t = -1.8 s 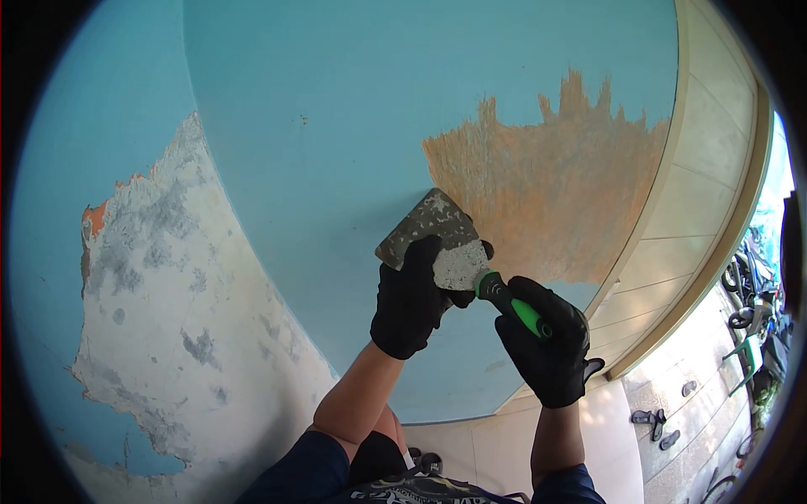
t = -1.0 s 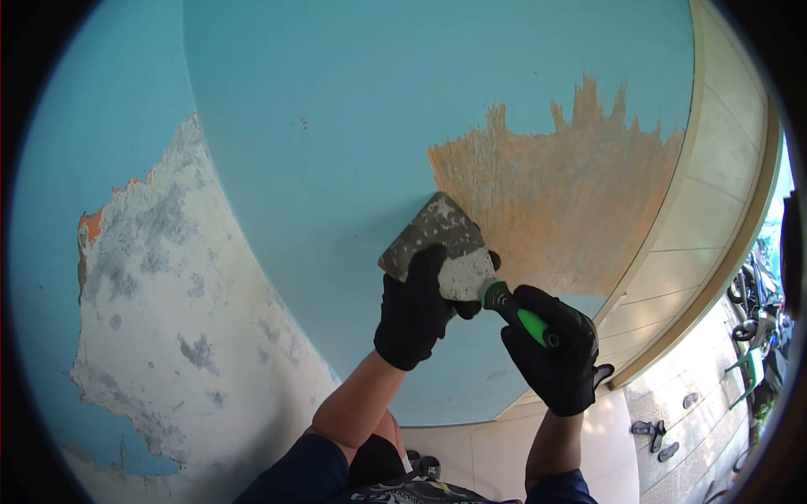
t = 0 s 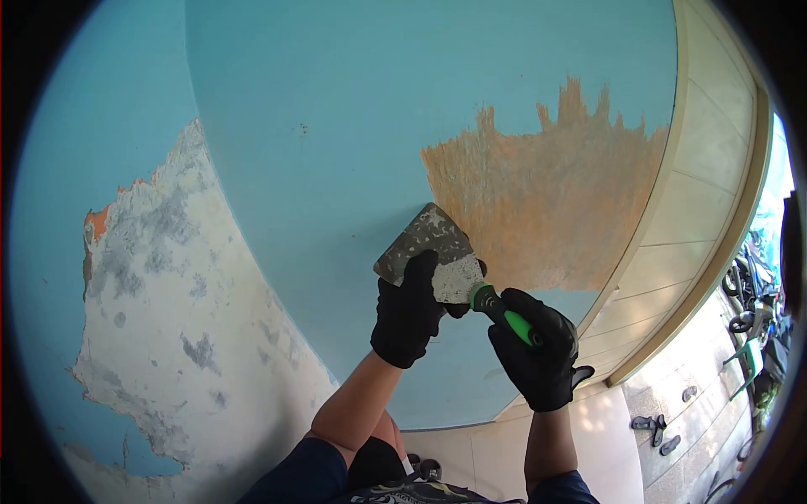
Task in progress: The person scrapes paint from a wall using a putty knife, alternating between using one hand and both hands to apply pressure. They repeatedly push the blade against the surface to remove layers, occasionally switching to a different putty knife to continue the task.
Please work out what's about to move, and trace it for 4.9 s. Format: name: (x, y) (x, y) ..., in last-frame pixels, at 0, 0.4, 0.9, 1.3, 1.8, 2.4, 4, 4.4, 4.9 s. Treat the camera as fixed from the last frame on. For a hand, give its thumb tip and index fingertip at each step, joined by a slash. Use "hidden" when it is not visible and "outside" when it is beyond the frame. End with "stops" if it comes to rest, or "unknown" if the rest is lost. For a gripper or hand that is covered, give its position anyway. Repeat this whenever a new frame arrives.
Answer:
putty knife with green and black handle: (455, 277) (453, 276) (453, 273) (447, 253) (455, 275) (454, 271) (451, 256) (443, 237) (488, 361)
left hand: (430, 251)/(449, 249) (440, 255)/(438, 237) (445, 263)/(442, 248) (439, 254)/(430, 238) (434, 247)/(445, 242) (433, 249)/(440, 241) (445, 238)/(437, 220) (413, 212)/(439, 211) (461, 403)/(461, 368)
right hand: (495, 328)/(510, 294) (490, 322)/(505, 290) (489, 330)/(506, 293) (482, 309)/(499, 271) (490, 329)/(507, 290) (491, 325)/(507, 287) (492, 310)/(506, 269) (489, 300)/(501, 259) (512, 386)/(513, 367)

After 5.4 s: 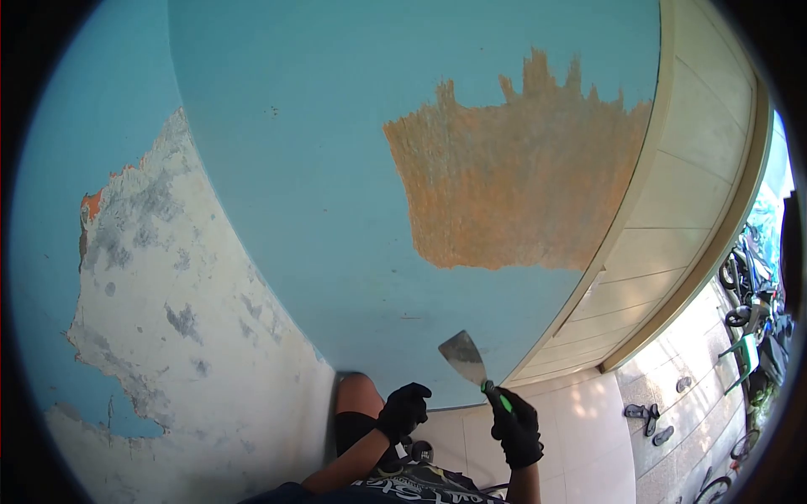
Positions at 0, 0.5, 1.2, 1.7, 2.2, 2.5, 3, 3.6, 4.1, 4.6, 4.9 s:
putty knife with green and black handle: (478, 374) (493, 382) (470, 385) (477, 383) (487, 353) (449, 349) (432, 313) (430, 285) (427, 291) (422, 289) (421, 289)
left hand: (425, 407)/(430, 392) (430, 416)/(414, 386) (368, 386)/(360, 382) (368, 389)/(361, 379) (428, 389)/(441, 383) (434, 374)/(445, 353) (430, 346)/(437, 333) (437, 357)/(400, 299) (433, 358)/(407, 308) (423, 351)/(401, 305) (422, 347)/(402, 303)
right hand: (493, 404)/(491, 394) (491, 428)/(496, 400) (490, 407)/(479, 401) (498, 406)/(485, 397) (510, 388)/(470, 387) (434, 404)/(436, 380) (481, 320)/(475, 290) (430, 269)/(414, 249) stops

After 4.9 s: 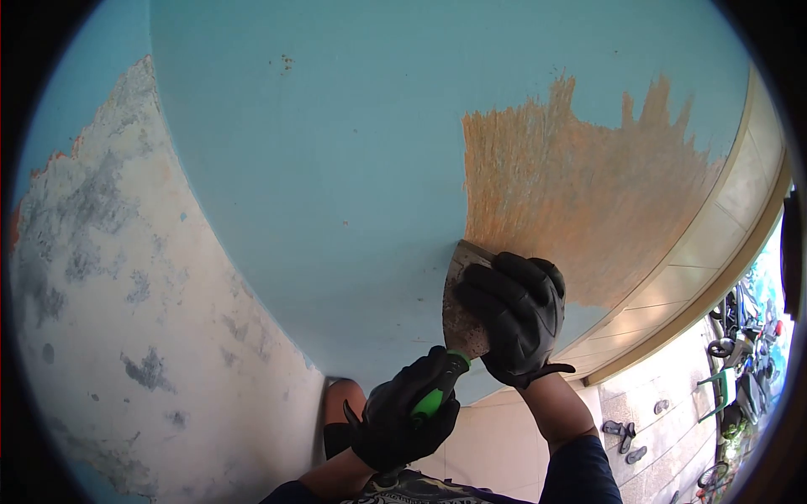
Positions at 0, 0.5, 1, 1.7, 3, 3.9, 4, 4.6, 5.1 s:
putty knife with green and black handle: (465, 340) (469, 335) (468, 334) (473, 316) (474, 325) (474, 320) (477, 319) (473, 317) (475, 303)
left hand: (455, 403)/(440, 356) (457, 398)/(442, 350) (458, 397)/(439, 366) (460, 388)/(439, 355) (462, 394)/(441, 357) (456, 388)/(439, 356) (461, 393)/(442, 360) (452, 385)/(433, 351) (453, 382)/(434, 346)
right hand: (471, 319)/(461, 292) (470, 313)/(464, 285) (467, 312)/(464, 280) (471, 295)/(472, 260) (472, 294)/(470, 260) (474, 288)/(472, 256) (474, 290)/(473, 257) (471, 287)/(472, 254) (472, 275)/(473, 242)

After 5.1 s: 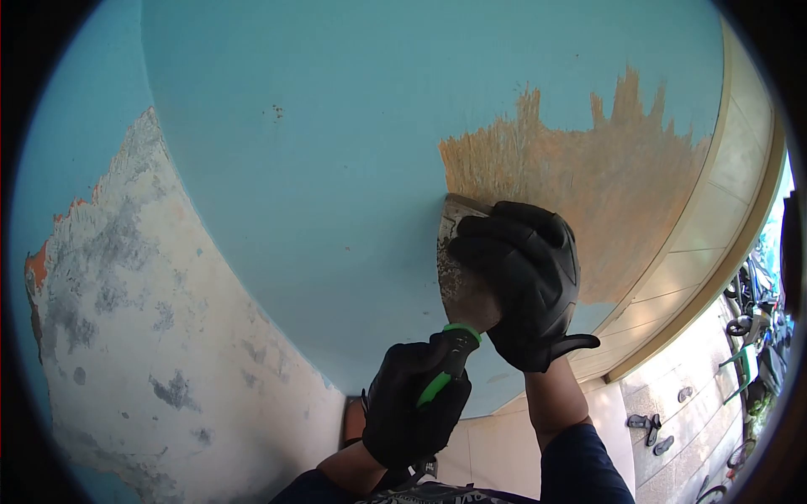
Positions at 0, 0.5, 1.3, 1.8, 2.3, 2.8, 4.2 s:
putty knife with green and black handle: (470, 311) (471, 315) (475, 327) (464, 321) (465, 317) (461, 307) (465, 284)
left hand: (459, 387)/(437, 354) (462, 392)/(438, 357) (453, 395)/(445, 365) (453, 390)/(431, 359) (442, 380)/(430, 344) (443, 381)/(429, 341) (443, 371)/(427, 329)
right hand: (464, 286)/(460, 255) (465, 287)/(460, 258) (468, 298)/(464, 268) (463, 286)/(458, 258) (463, 273)/(454, 250) (459, 270)/(454, 240) (464, 248)/(460, 219)

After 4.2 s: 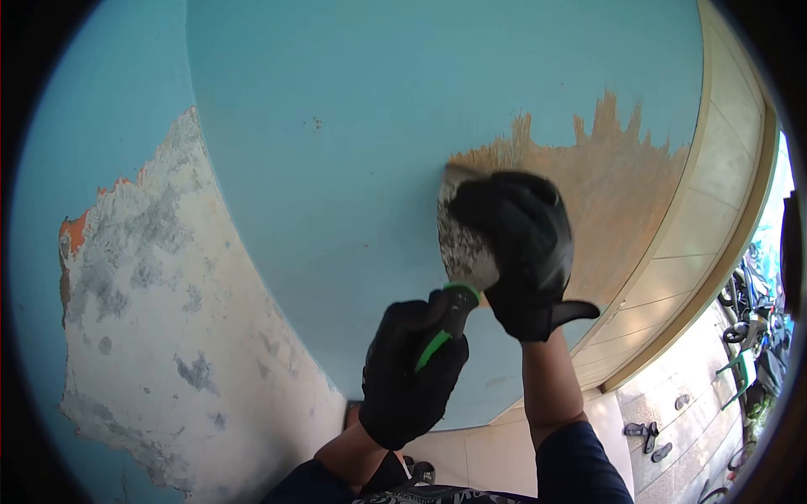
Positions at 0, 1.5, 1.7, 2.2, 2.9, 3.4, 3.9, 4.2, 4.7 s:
putty knife with green and black handle: (470, 271) (474, 269) (473, 282) (474, 297) (479, 292) (476, 283) (480, 294) (483, 303) (480, 283)
left hand: (452, 349)/(438, 310) (456, 346)/(446, 308) (452, 341)/(442, 307) (457, 356)/(448, 321) (470, 365)/(450, 334) (465, 355)/(446, 316) (468, 364)/(455, 325) (474, 370)/(455, 336) (470, 358)/(454, 318)
right hand: (469, 242)/(466, 216) (462, 250)/(471, 210) (462, 250)/(468, 214) (469, 259)/(467, 231) (470, 265)/(468, 239) (469, 252)/(466, 225) (476, 256)/(473, 232) (478, 264)/(474, 244) (478, 252)/(470, 229)

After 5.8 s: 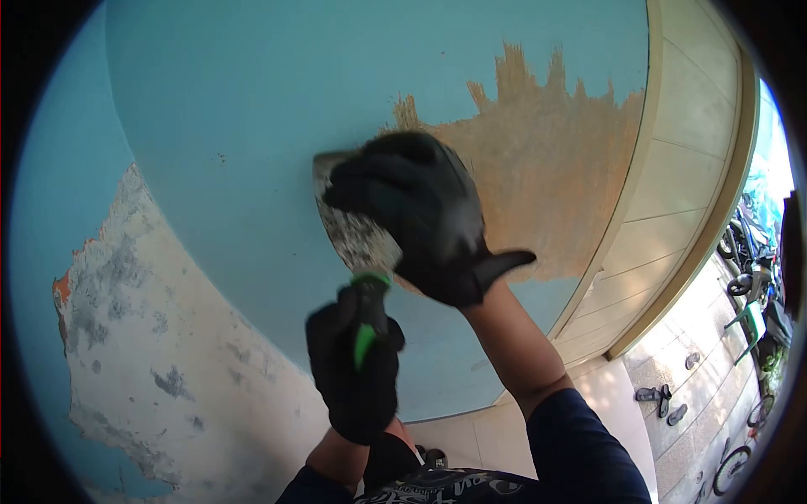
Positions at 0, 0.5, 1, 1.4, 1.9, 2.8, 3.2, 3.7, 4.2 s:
putty knife with green and black handle: (369, 258) (506, 402) (495, 408) (469, 400) (452, 365) (437, 340) (463, 357) (461, 346) (455, 388)
left hand: (390, 343)/(354, 305) (476, 430)/(482, 401) (483, 423)/(483, 392) (454, 382)/(460, 374) (450, 343)/(453, 337) (437, 348)/(423, 310) (463, 354)/(449, 322) (465, 347)/(446, 314) (462, 384)/(462, 360)
right hand: (368, 240)/(349, 203) (481, 429)/(479, 401) (482, 439)/(479, 427) (456, 444)/(467, 416) (439, 407)/(446, 380) (426, 383)/(442, 348) (448, 395)/(463, 368) (446, 383)/(461, 354) (488, 371)/(488, 344)

